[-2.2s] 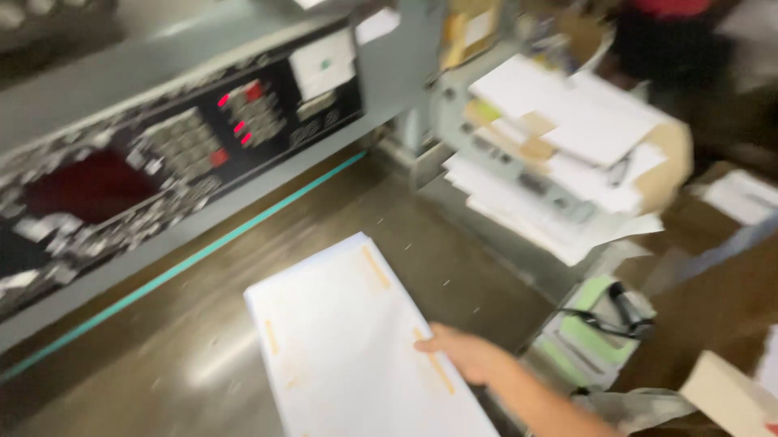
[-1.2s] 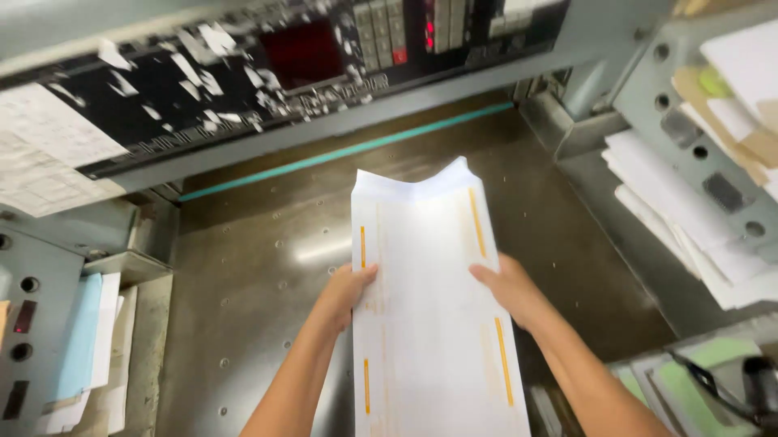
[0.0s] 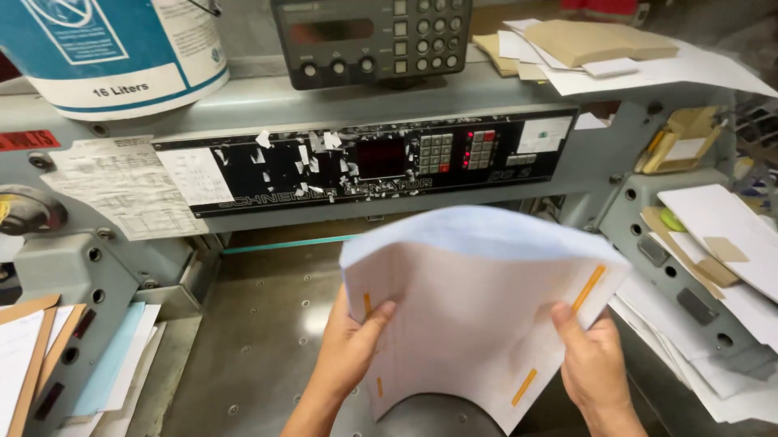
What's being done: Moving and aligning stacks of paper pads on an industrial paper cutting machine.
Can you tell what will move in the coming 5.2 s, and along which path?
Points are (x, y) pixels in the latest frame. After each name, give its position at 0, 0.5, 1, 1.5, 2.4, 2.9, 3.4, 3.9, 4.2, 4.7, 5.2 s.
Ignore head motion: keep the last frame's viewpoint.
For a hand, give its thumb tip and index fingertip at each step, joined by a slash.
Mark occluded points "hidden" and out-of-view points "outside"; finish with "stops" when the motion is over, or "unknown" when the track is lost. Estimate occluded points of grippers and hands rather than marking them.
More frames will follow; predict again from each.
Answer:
stack of white forms with orange print and blue edges: (468, 318) (459, 311) (455, 320) (455, 333) (417, 320) (459, 388) (459, 399) (466, 402) (452, 392) (445, 380) (447, 354)
left hand: (391, 301)/(383, 272) (385, 316)/(376, 289) (377, 330)/(376, 314) (378, 339)/(377, 327) (400, 389)/(388, 369) unknown
right hand: (558, 303)/(552, 282) (543, 314)/(541, 293) (546, 319)/(537, 305) (542, 330)/(537, 313) (472, 280)/(480, 265) (498, 337)/(511, 310) outside (562, 408)/(559, 388) (551, 380)/(542, 364) (539, 341)/(533, 338) (601, 356)/(596, 332)

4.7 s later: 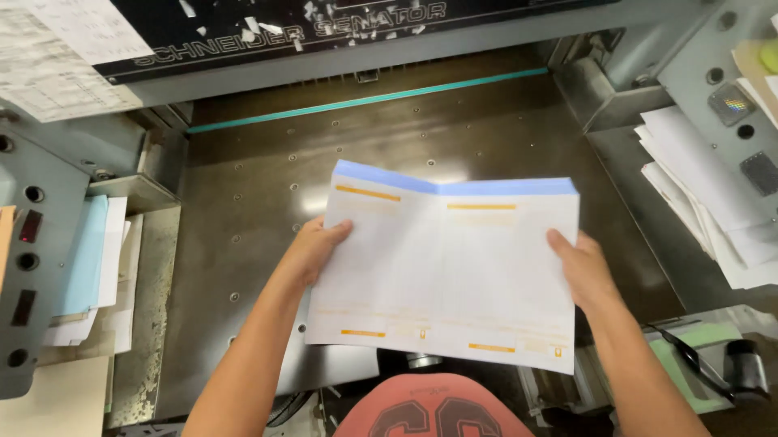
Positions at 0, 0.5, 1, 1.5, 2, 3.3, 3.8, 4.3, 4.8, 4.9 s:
stack of white forms with orange print and blue edges: (442, 267) (443, 245) (435, 247) (432, 256) (440, 262) (483, 253) (430, 258) (449, 264) (380, 267) (373, 274)
left hand: (349, 224)/(354, 223) (305, 259)/(294, 230) (295, 267)/(287, 245) (292, 279)/(284, 258) (307, 293)/(297, 272) (420, 203)/(419, 189) (410, 364)/(378, 318) (351, 330)/(361, 292) (321, 365)/(294, 352) (325, 378)/(299, 359)
right hand: (553, 231)/(546, 228) (630, 255)/(629, 227) (622, 244)/(628, 223) (619, 250)/(631, 223) (595, 261)/(608, 233) unknown

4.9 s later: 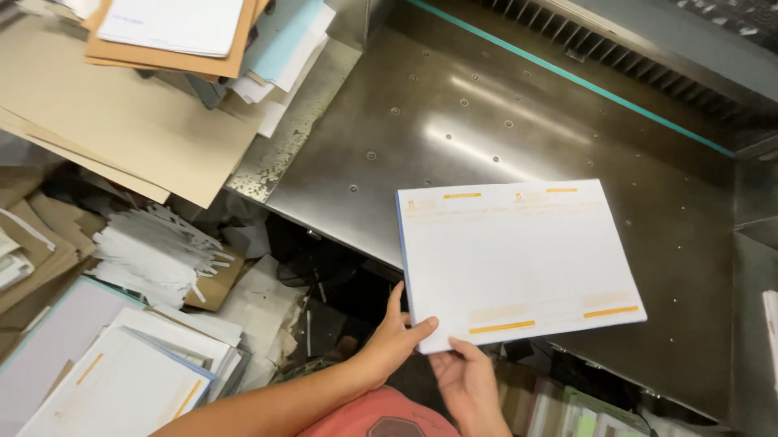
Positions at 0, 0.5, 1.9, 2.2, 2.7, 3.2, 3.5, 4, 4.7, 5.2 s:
stack of white forms with orange print and blue edges: (517, 262) (474, 283) (511, 82) (493, 66) (493, 59) (494, 60) (491, 58) (482, 56) (473, 53) (470, 61)
left hand: (433, 322)/(398, 285) (350, 286)/(355, 245) (358, 127)/(355, 116) (360, 130)/(356, 121) (356, 129)/(352, 122) (357, 130)/(351, 120) (356, 129)/(350, 120) (354, 131)/(347, 120) (435, 33)/(427, 23) (430, 38)/(422, 23)
right hand: (456, 339)/(453, 323) (582, 398)/(554, 371) (564, 146)/(566, 145) (552, 126)/(549, 131) (553, 118)/(552, 127) (556, 118)/(558, 126) (556, 109)/(558, 117) (552, 98)/(548, 112) (476, 58)/(493, 53) (486, 39)/(499, 36)

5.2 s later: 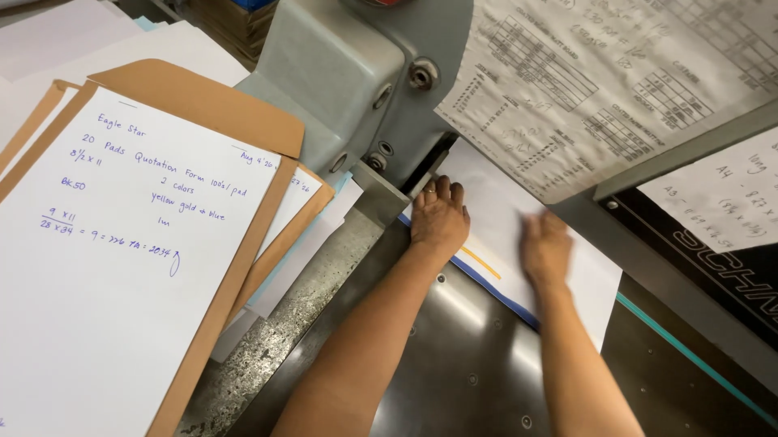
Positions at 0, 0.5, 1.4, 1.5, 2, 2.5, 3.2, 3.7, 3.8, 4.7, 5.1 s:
stack of white forms with orange print and blue edges: (511, 243) (516, 236) (618, 330) (580, 382) hidden hidden hidden hidden hidden hidden hidden
left hand: (464, 209)/(453, 186) (458, 195)/(451, 172) outside outside outside outside outside outside outside outside outside
right hand: (531, 218)/(543, 212) (489, 249)/(510, 227) (590, 360)/(653, 348) (591, 405)/(633, 379) outside outside outside outside outside outside outside

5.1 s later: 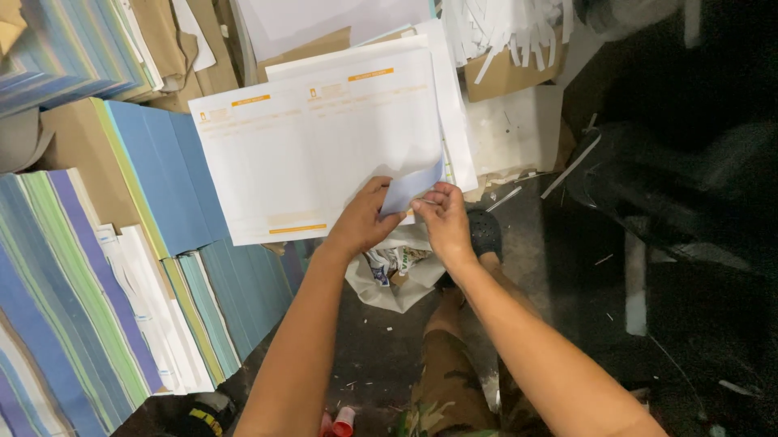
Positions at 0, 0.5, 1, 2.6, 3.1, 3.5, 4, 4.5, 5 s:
stack of white forms with orange print and blue edges: (319, 146) (337, 146) (408, 198) hidden hidden outside outside outside outside
left hand: (404, 217)/(404, 193) (404, 237)/(387, 207) (291, 312)/(329, 268) unknown
right hand: (417, 203)/(435, 185) (408, 210)/(418, 195) (457, 264)/(466, 248) outside outside outside outside outside outside

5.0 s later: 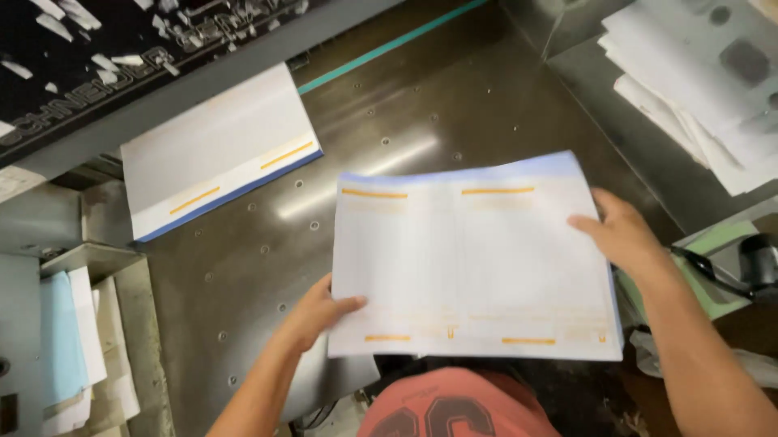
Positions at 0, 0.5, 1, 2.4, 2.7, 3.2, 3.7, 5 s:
stack of white forms with orange print and blue edges: (468, 261) (459, 275) (475, 205) (469, 234) (473, 237) (461, 235) (471, 237) (494, 264)
left hand: (358, 291)/(355, 271) (358, 235)/(363, 238) (307, 255)/(299, 221) (307, 248)/(279, 209) (308, 246)/(287, 219) (308, 259)/(287, 226) (311, 265)/(300, 243) (452, 155)/(451, 153)
right hand: (570, 217)/(578, 195) (550, 218)/(554, 213) (670, 226)/(690, 174) (678, 230)/(694, 184) (691, 232)/(697, 187) (673, 235)/(682, 187) (672, 221)/(684, 194) (531, 313)/(526, 304)

